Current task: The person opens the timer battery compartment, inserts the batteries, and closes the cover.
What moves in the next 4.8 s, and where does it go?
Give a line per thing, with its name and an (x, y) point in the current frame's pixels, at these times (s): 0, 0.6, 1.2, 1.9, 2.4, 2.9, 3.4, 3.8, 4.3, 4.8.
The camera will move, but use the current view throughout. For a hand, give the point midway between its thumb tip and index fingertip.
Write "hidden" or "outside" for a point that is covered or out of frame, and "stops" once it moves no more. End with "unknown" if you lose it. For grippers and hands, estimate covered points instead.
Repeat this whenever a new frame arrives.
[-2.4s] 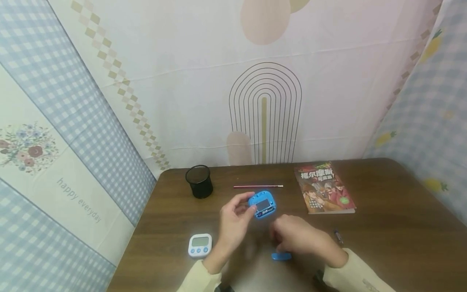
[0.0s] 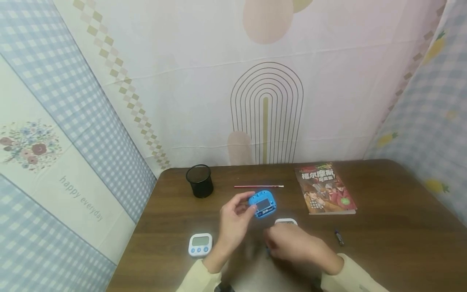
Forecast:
blue battery cover: (268, 248) (263, 241) (267, 231) (266, 215) (267, 214) stops
right hand: (275, 249) (266, 242) (265, 235) (269, 216) (270, 211) (271, 208) (266, 206) stops

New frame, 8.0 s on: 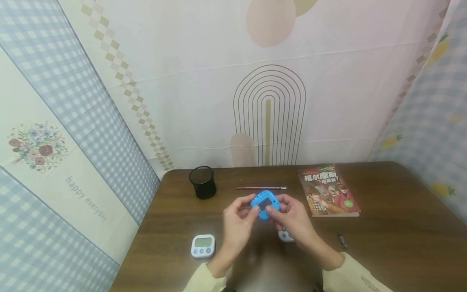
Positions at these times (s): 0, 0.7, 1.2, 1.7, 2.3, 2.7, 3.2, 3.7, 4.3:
blue digital timer: (266, 204) (264, 205) (259, 206) (260, 207) (257, 204) (256, 206) (253, 211) (251, 219) (252, 225)
left hand: (260, 201) (259, 200) (255, 198) (253, 197) (255, 207) (257, 209) (254, 215) (253, 223) (252, 229)
right hand: (269, 205) (265, 206) (260, 205) (257, 208) (257, 206) (257, 207) (258, 212) (258, 221) (265, 222)

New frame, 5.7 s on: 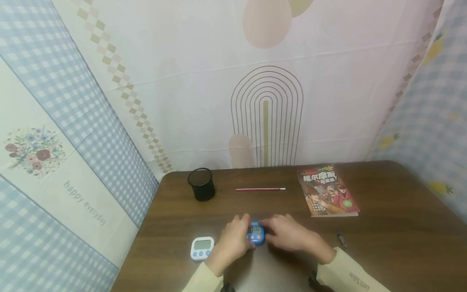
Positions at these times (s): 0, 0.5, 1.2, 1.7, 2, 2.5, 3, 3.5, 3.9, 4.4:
white digital timer: (202, 248) (202, 248) (202, 248) (202, 248) (202, 248) (202, 250) (205, 250) (213, 235) (221, 231) (235, 221)
left hand: (254, 236) (254, 235) (255, 230) (237, 234) (220, 241) (215, 248) (215, 249) (221, 232) (230, 225) (244, 215)
right hand: (263, 231) (262, 229) (258, 224) (256, 225) (256, 224) (263, 222) (265, 222) (267, 219) stops

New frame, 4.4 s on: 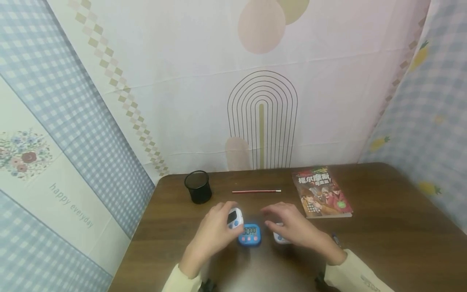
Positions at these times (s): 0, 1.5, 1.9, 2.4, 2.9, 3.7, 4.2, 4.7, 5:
white digital timer: (234, 218) (258, 207) (261, 207) (264, 206) (264, 208) (263, 208) (263, 207) (261, 207) (259, 207)
left hand: (241, 216) (266, 208) (267, 207) (267, 207) (261, 205) stops

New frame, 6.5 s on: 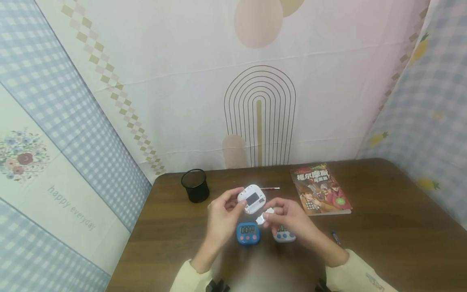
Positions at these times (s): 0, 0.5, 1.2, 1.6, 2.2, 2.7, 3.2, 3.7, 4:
white battery cover: (265, 217) (262, 227) (259, 234) (259, 245) (260, 258) (266, 266) stops
right hand: (265, 214) (263, 226) (265, 236) (266, 245) (267, 256) (270, 265) (271, 268) stops

